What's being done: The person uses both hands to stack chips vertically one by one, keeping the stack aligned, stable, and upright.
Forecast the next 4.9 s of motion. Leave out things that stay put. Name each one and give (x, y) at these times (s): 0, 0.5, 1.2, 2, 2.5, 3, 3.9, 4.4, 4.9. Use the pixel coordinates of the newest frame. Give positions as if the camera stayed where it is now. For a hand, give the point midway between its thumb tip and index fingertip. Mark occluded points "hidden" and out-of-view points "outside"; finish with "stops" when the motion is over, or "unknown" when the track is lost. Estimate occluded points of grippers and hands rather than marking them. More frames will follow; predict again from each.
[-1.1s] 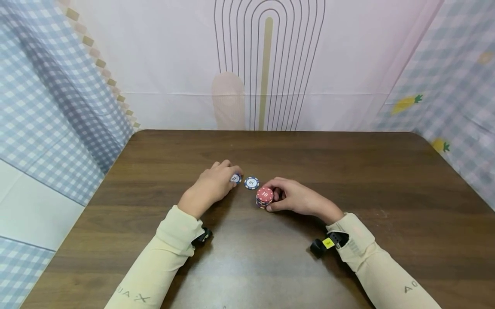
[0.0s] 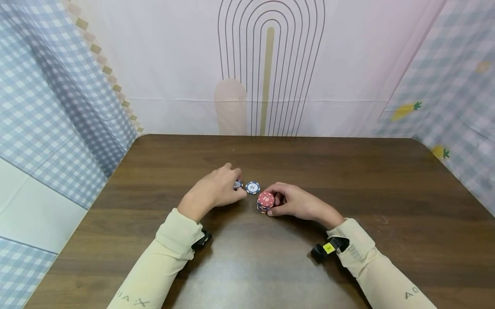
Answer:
blue and white poker chip: (237, 185) (250, 180) (266, 198) stops
left hand: (241, 187) (252, 183) (269, 199) (270, 201) (273, 192) (263, 184) (260, 189) (258, 191) (252, 192)

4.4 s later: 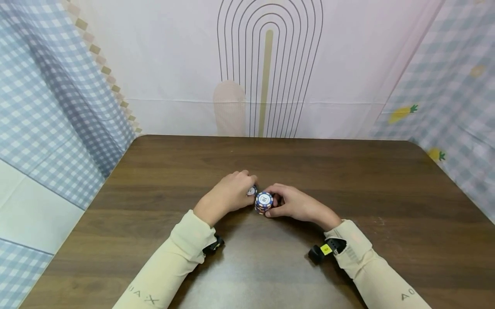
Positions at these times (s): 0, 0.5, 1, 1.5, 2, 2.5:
blue and white poker chip: (251, 191) (251, 190) (251, 184) (263, 193) (265, 196) (265, 198)
left hand: (256, 192) (250, 193) (255, 188) (269, 197) (270, 204) (270, 204)

